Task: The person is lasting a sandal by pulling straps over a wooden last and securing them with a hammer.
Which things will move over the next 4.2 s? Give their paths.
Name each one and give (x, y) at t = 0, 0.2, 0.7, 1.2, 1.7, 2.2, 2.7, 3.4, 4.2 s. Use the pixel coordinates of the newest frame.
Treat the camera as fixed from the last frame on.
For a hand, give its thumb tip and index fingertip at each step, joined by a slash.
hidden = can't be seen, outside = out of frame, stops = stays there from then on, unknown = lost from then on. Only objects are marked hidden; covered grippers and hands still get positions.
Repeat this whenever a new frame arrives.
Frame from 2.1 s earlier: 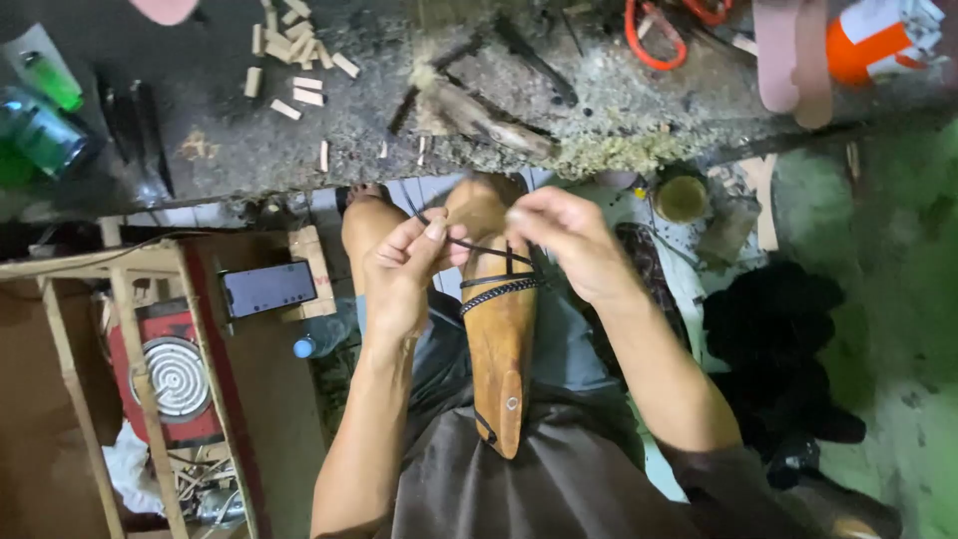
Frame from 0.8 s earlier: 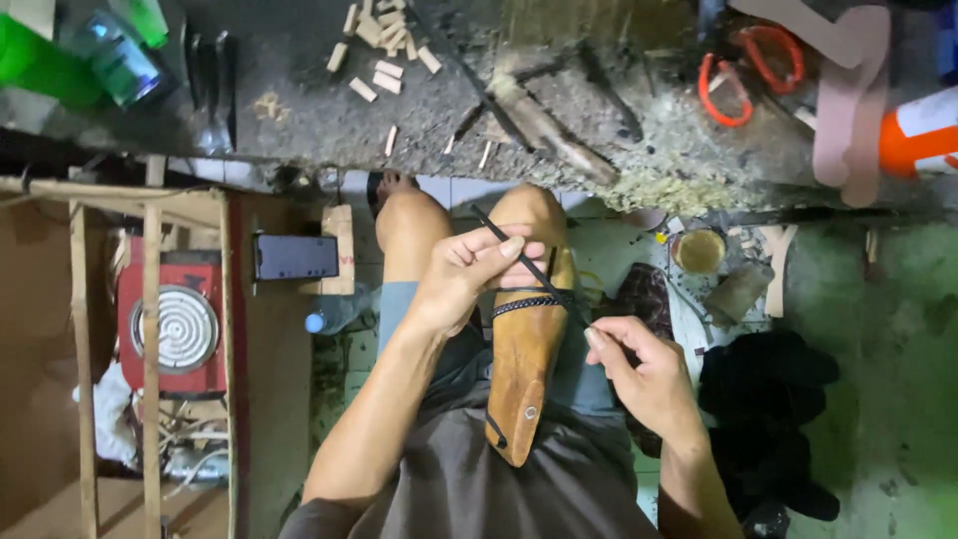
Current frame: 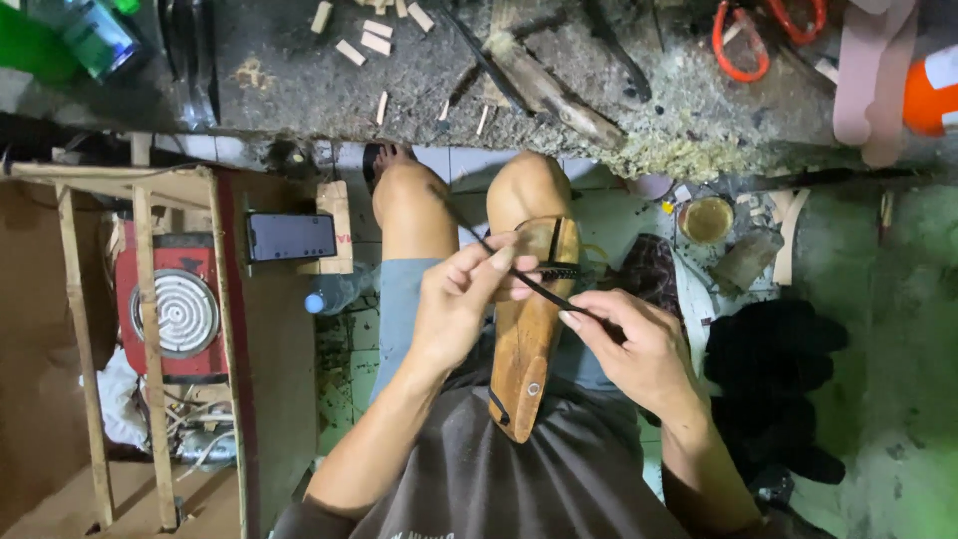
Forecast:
wooden last with sandal: (528, 329) (528, 329) (528, 329) (528, 329) (528, 329) (527, 344) (512, 338) (489, 254) (482, 235)
thin black strap: (531, 284) (519, 284) (526, 344) (524, 360) (517, 358) (522, 354) (511, 340) (480, 248) (469, 243)
left hand: (507, 254)/(515, 238) (478, 260)/(496, 246) (484, 367)/(490, 365) (485, 368)/(490, 368) (488, 363)/(498, 364) (493, 376)/(509, 374) (489, 378)/(506, 363) (459, 315)/(449, 260) (463, 284)/(463, 248)
right hand: (568, 311)/(567, 296) (592, 313)/(586, 299) (557, 359)/(565, 368) (557, 367)/(561, 369) (548, 375)/(542, 367) (541, 387)/(528, 378) (542, 370)/(522, 351) (488, 286)/(489, 297) (483, 282)/(479, 278)

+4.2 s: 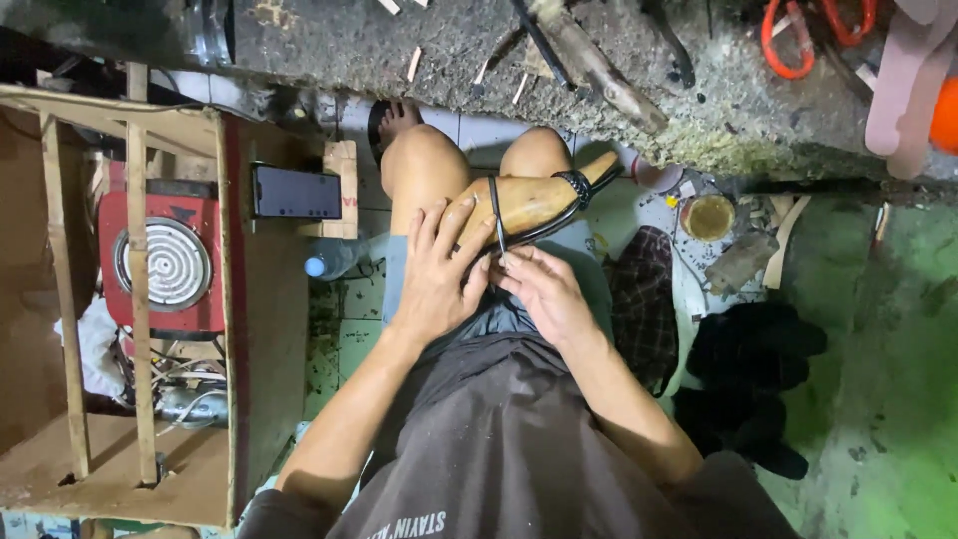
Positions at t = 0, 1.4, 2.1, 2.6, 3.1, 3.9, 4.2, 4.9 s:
wooden last with sandal: (521, 210) (514, 223) (542, 224) (552, 225) (549, 220) (498, 210) (498, 208) (488, 198)
thin black strap: (497, 217) (467, 232) (521, 232) (522, 238) (520, 234) (495, 194) (492, 184) hidden
wooden-handled hammer: (596, 63) (596, 63) (596, 63) (596, 63) (596, 63) (596, 63) (582, 47) (554, 214)
left hand: (489, 259)/(494, 221) (510, 308)/(474, 260) (524, 257)/(532, 229) (523, 263)/(524, 209) (527, 261)/(526, 225) (513, 208)/(489, 189) (514, 189)/(495, 154) (508, 241)/(491, 186)
right hand: (508, 259)/(503, 254) (497, 268)/(536, 269) (533, 291)/(542, 285) (541, 280)/(531, 284) (540, 280)/(534, 281) (547, 206)/(545, 215) (576, 77)/(601, 51) (544, 240)/(566, 238)

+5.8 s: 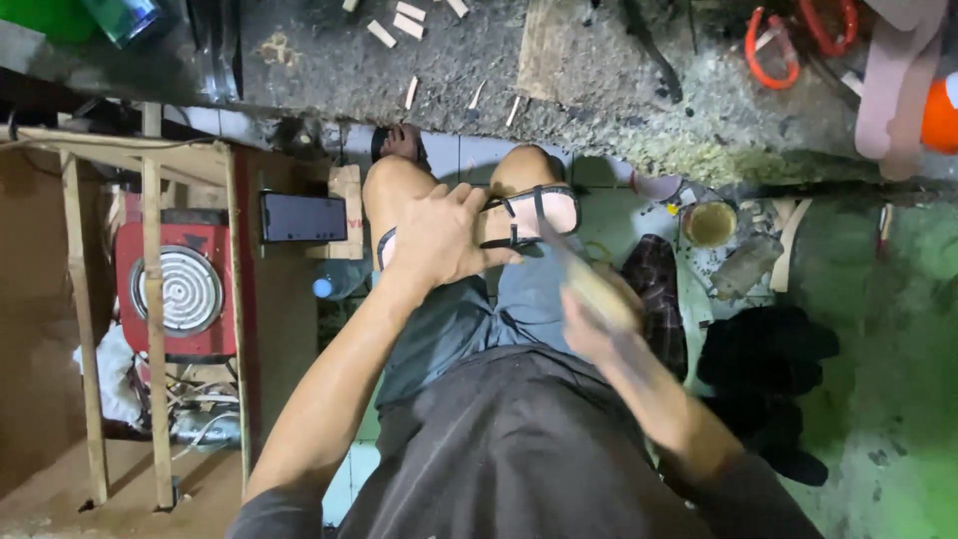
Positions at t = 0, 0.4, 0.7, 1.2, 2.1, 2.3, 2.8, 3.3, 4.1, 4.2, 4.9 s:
wooden last with sandal: (488, 225) (493, 238) (475, 292) (452, 289) (554, 328) stops
thin black strap: hidden hidden (472, 279) (458, 290) (540, 344) (538, 341) (546, 339) stops
thin black strap: (532, 70) (532, 70) (532, 70) (532, 70) (532, 70) outside (548, 217) (560, 288) (559, 289) (558, 289) (569, 290)
wooden-handled hammer: (599, 299) (570, 90) (591, 102) stops
left hand: (508, 258)/(485, 200) (516, 258)/(489, 199) (472, 337)/(461, 289) (432, 262)/(468, 255) (503, 122)/(497, 112) outside (567, 196)/(562, 209) (494, 327)/(513, 313) (535, 309)/(541, 335) (533, 308)/(538, 335) (534, 308)/(543, 311)
right hand: (536, 278)/(551, 277) (567, 119)/(600, 108) (522, 278)/(509, 281) (532, 385)/(499, 316) (569, 334)/(584, 345) (561, 329)/(581, 343) (607, 279)/(591, 270) (620, 276)/(617, 259) (591, 273)/(594, 274) (591, 273)/(593, 275) (606, 282)/(610, 270)

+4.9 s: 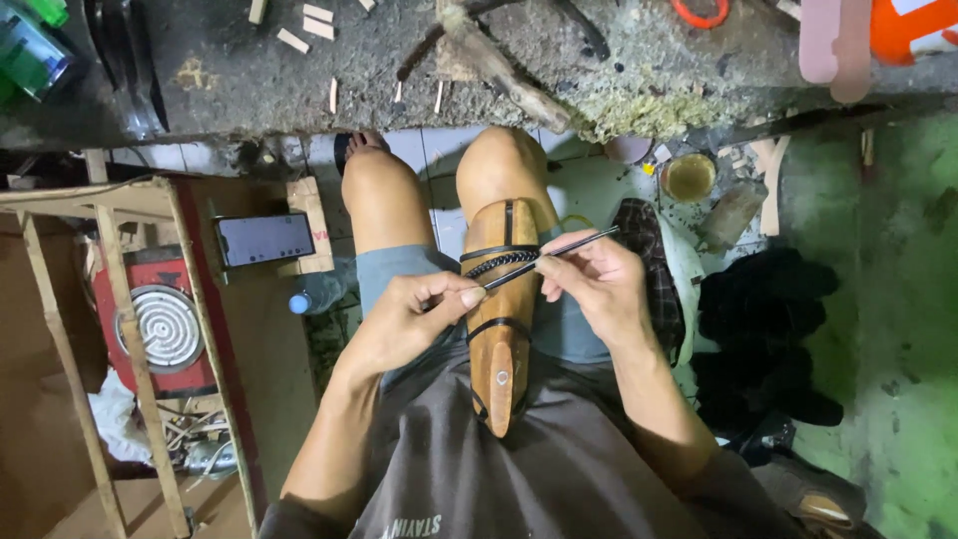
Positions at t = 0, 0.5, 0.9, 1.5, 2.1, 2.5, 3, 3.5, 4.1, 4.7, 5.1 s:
wooden last with sandal: (500, 311) (500, 311) (483, 290) (468, 249) (467, 245) (461, 236) (446, 223) (451, 268) (473, 233) (477, 219) (443, 222)
thin black strap: (498, 323) (498, 323) (508, 316) hidden hidden hidden hidden hidden (456, 262) (441, 241) (429, 225)
thin black strap: (521, 269) (498, 301) (525, 267) (476, 272) (478, 270) (473, 262) (453, 240) (454, 275) (490, 273) (475, 267) (442, 226)
left hand: (475, 294)/(487, 295) (452, 308)/(452, 297) (489, 311)/(476, 247) (462, 295)/(463, 242) (463, 287)/(474, 267) (455, 274)/(471, 263) (449, 270)/(439, 232) (450, 323)/(439, 237) (475, 285)/(470, 227) (464, 243)/(481, 233) (427, 202)/(448, 202)
right hand: (548, 257)/(553, 244) (545, 312)/(537, 298) (552, 286)/(538, 275) (490, 289)/(483, 294) (484, 283)/(480, 294) (480, 283)/(480, 291) (457, 253)/(469, 261) (463, 289)/(464, 308) (503, 296)/(498, 321) (480, 299)/(468, 326) (441, 257)/(438, 292)

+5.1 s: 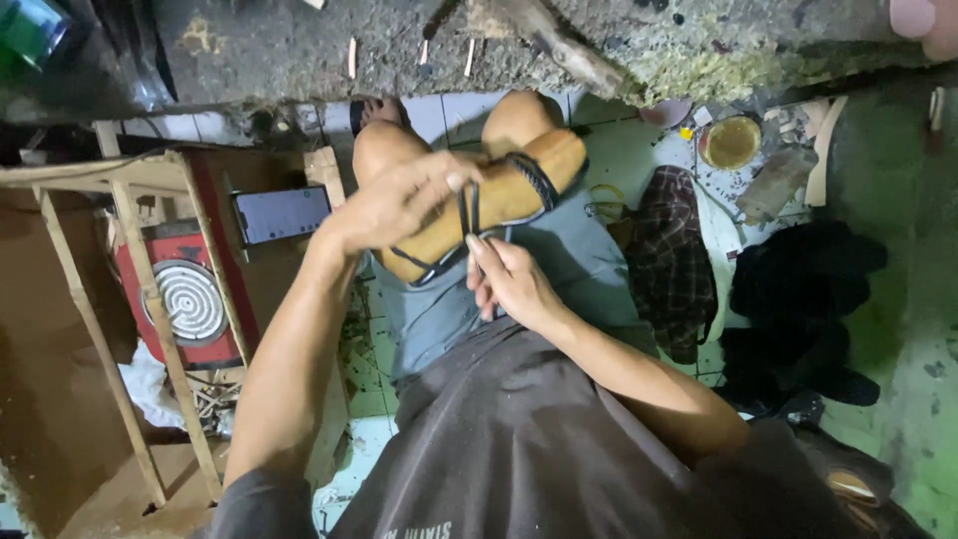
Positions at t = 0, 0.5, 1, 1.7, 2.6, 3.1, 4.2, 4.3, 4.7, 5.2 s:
wooden last with sandal: (479, 207) (447, 181) (446, 174) (455, 174) (477, 217) (460, 213) (500, 187) (493, 178) (517, 203) (487, 240)
thin black strap: (463, 210) (418, 172) (414, 174) (425, 179) (463, 219) (456, 214) hidden hidden hidden hidden
thin black strap: (476, 210) (439, 185) (433, 179) (442, 180) (472, 218) (464, 209) hidden hidden hidden hidden
wooden-handled hammer: (566, 48) (566, 48) (566, 48) (566, 48) (566, 48) (566, 48) (528, 246) (604, 302) (588, 243) (724, 338)
left hand: (460, 184)/(483, 182) (427, 241)/(443, 198) (422, 237)/(436, 197) (433, 243)/(415, 172) (472, 255)/(450, 210) (469, 257)/(451, 217) (479, 240)/(472, 157) (480, 235)/(471, 153) (532, 247)/(522, 164) (456, 197)/(450, 177)
right hand: (471, 241)/(468, 278) (451, 242)/(442, 253) (451, 228)/(442, 242) (454, 232)/(449, 234) (459, 164)/(466, 176) (471, 85)/(471, 89) (520, 257)/(528, 255) (527, 264)/(535, 270) (575, 269)/(573, 257) (642, 315)/(619, 327)

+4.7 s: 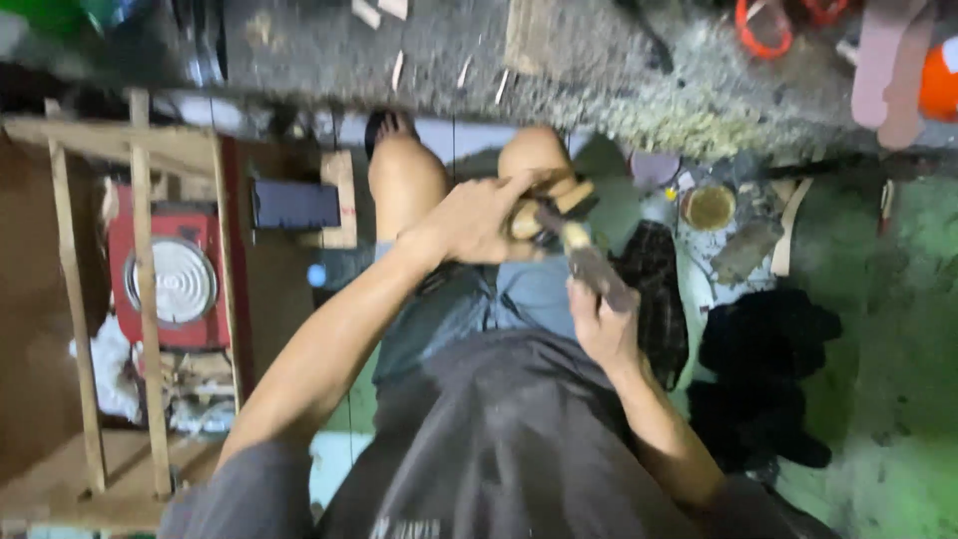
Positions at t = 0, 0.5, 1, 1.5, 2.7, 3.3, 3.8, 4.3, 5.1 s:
wooden last with sandal: (527, 217) (492, 250) (495, 251) (491, 257) (497, 269) (485, 256) (437, 249) (424, 255) (458, 254)
thin black strap: hidden hidden hidden hidden hidden (528, 277) (463, 283) (416, 217) (467, 264)
thin black strap: hidden hidden hidden hidden hidden (503, 244) (433, 265) (411, 209) (441, 246)
wooden-handled hammer: (587, 262) (701, 357) (533, 288) (656, 284) (577, 67) (608, 84) stops
left hand: (536, 259)/(535, 184) (472, 204)/(465, 189) (476, 202)/(470, 185) (447, 204)/(462, 187) (476, 209)/(478, 202) (369, 232)/(396, 168) (337, 243)/(406, 161) (373, 238)/(449, 229) (348, 219)/(407, 169)
right hand: (573, 284)/(573, 272) (631, 331)/(607, 343) (551, 307)/(550, 305) (603, 304)/(604, 286) (574, 100)/(607, 86) (567, 306)/(524, 273) (516, 337)/(558, 284) (499, 319)/(475, 309) (506, 336)/(535, 278)

